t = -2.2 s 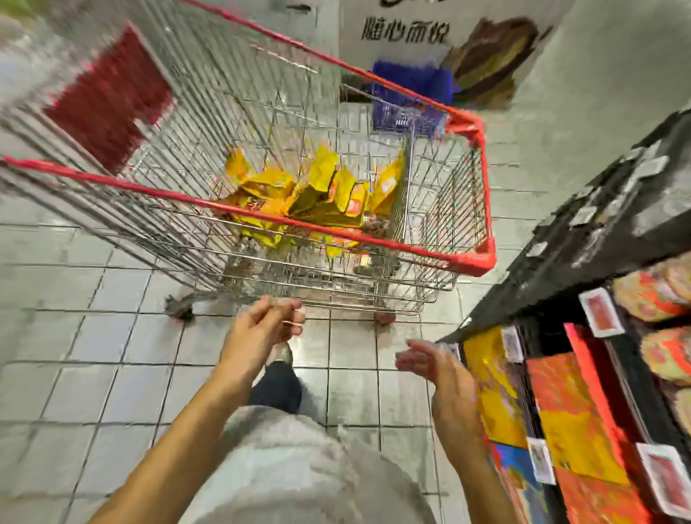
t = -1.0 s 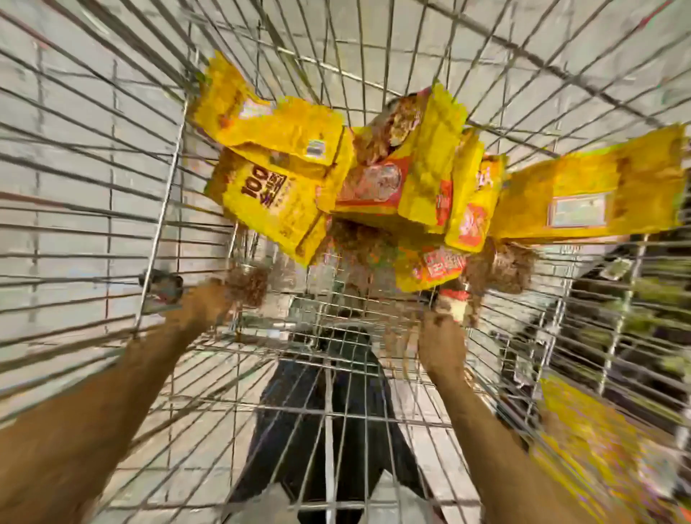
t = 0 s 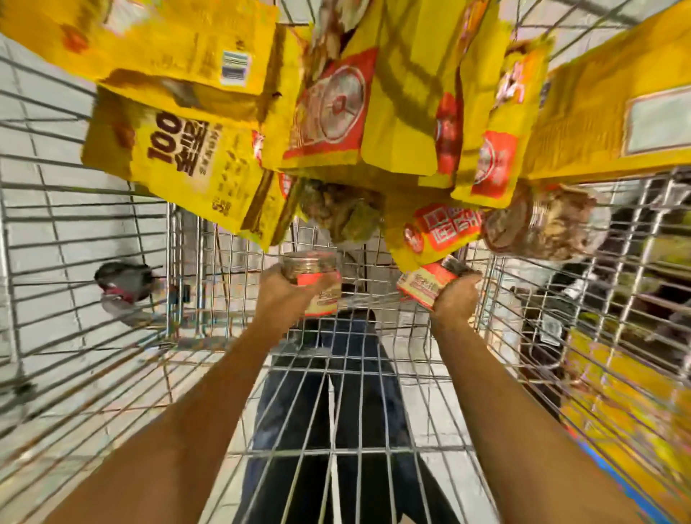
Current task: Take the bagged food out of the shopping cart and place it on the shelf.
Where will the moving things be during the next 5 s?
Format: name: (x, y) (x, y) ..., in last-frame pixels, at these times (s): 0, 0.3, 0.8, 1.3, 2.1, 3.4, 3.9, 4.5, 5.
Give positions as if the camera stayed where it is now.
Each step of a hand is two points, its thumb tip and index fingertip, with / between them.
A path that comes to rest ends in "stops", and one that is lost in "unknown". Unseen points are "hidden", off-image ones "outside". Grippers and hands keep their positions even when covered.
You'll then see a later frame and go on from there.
cashew jar with red and yellow label: (313, 283) (326, 301) hidden hidden hidden outside hidden hidden hidden
cashew jar with red and yellow label: (430, 283) (418, 327) hidden hidden outside outside outside hidden outside
left hand: (341, 280)/(322, 268) (341, 292)/(336, 292) unknown
right hand: (468, 275)/(452, 271) (447, 300)/(417, 307) unknown

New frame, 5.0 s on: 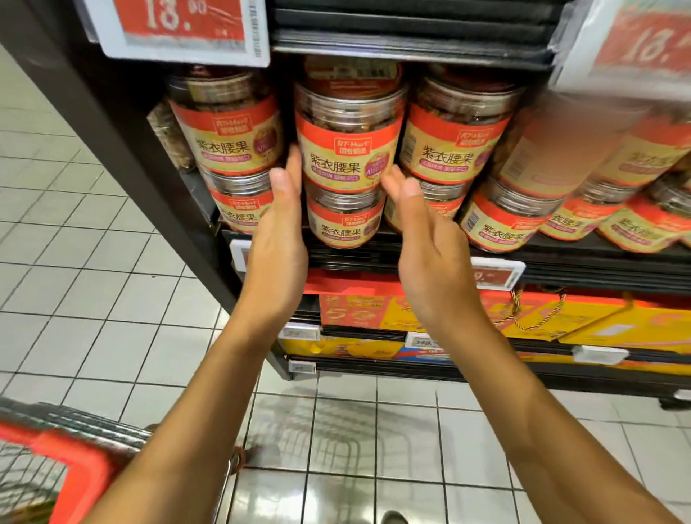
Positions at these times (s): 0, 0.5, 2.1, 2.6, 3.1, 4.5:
left hand: (281, 165)/(310, 137) (328, 251)/(319, 216) unknown
right hand: (406, 186)/(378, 169) (363, 251)/(360, 223) outside unknown

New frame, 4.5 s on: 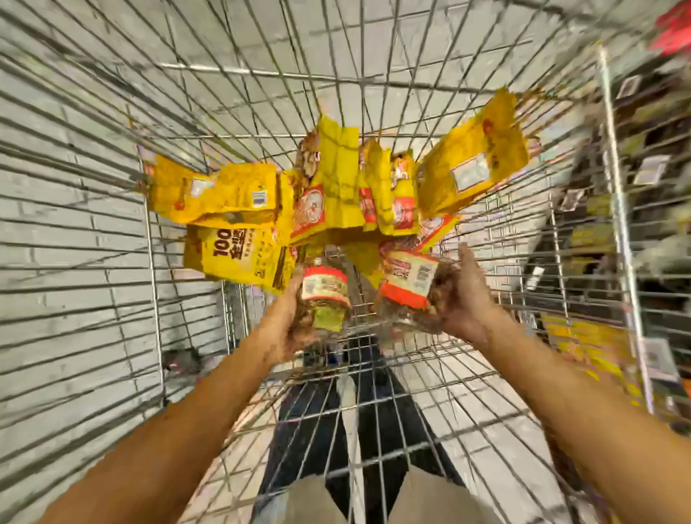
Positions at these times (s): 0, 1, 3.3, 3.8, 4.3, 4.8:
cashew jar with red and yellow label: (324, 294) outside outside outside outside outside
cashew jar with red and yellow label: (416, 286) hidden outside outside outside outside

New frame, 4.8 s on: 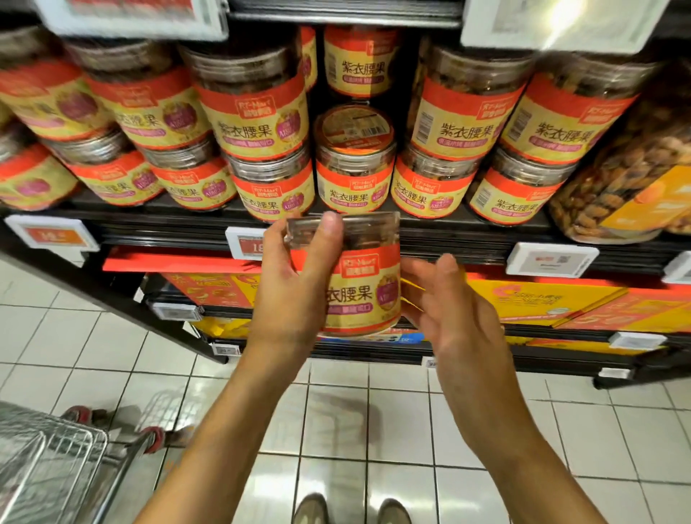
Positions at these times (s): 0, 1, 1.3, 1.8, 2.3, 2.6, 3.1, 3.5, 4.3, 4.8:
cashew jar with red and yellow label: (348, 276) (359, 111) (360, 107) (366, 114) stops
left hand: (339, 198)/(326, 204) (312, 142)/(307, 101) (331, 164)/(322, 122) (265, 260)/(246, 210) (224, 243)/(209, 195) (189, 232)/(177, 175) (107, 232)/(78, 178) (98, 223)/(80, 173) (19, 209)/outside (103, 234)/(115, 214)
right hand: (441, 251)/(385, 272) (431, 127)/(376, 152) (423, 146)/(386, 132) (300, 246)/(297, 215) (267, 221)/(265, 202) (186, 206)/(203, 183) (117, 190)/(128, 173) (97, 177)/(116, 166) (33, 172)/(56, 159) (195, 210)/(181, 207)

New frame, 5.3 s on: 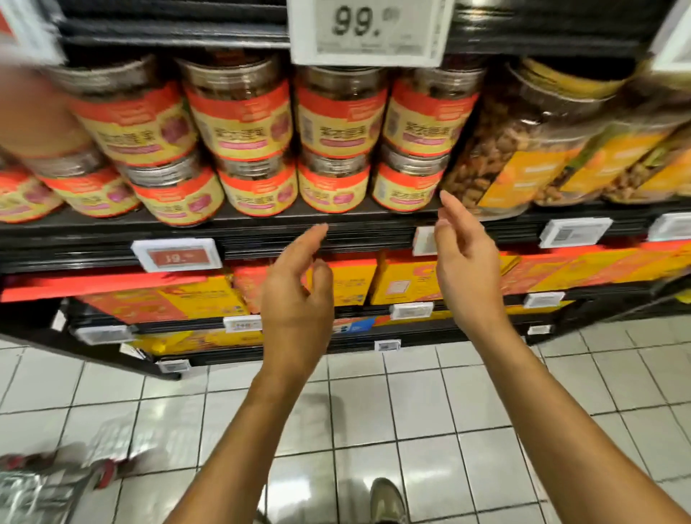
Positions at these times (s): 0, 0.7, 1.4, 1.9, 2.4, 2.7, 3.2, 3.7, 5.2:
left hand: (316, 261)/(320, 221) (346, 216)/(328, 166) unknown
right hand: (437, 219)/(434, 193) (429, 197)/(433, 167) unknown

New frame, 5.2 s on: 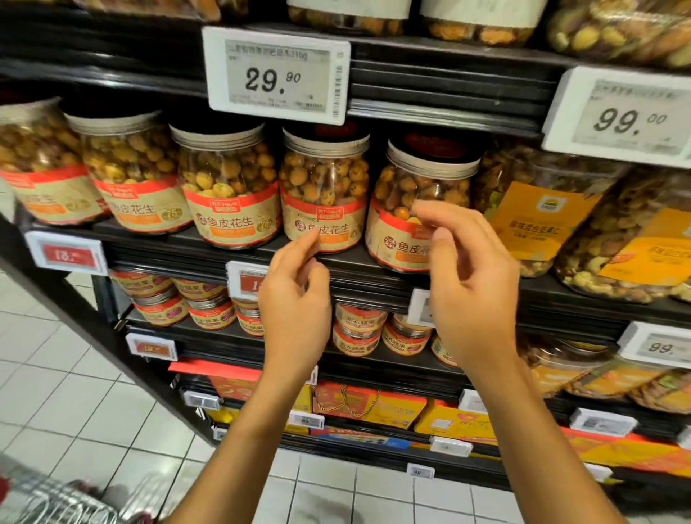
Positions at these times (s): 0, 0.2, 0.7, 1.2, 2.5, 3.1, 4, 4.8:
coated peanut jar with dark lid: (324, 187) (318, 188) (316, 197) (323, 197) (303, 194) (303, 194) (303, 194) hidden
coated peanut jar with dark lid: (229, 184) (229, 184) (229, 184) (229, 184) (173, 188) (154, 185) (154, 185) hidden
coated peanut jar with dark lid: (135, 173) (135, 173) (135, 173) (135, 173) (135, 173) (112, 171) (50, 181) hidden
left hand: (312, 262)/(314, 224) (287, 244)/(275, 204) (292, 253)/(284, 212) (280, 242)/(276, 201) (191, 231)/(183, 187) (103, 217)/(103, 180) outside/(3, 361) unknown
right hand: (427, 215)/(401, 193) (354, 155)/(347, 143) (346, 166)/(338, 130) (359, 259)/(365, 213) (210, 171)/(214, 126) (114, 122)/(106, 84) (92, 342)/(86, 337) unknown

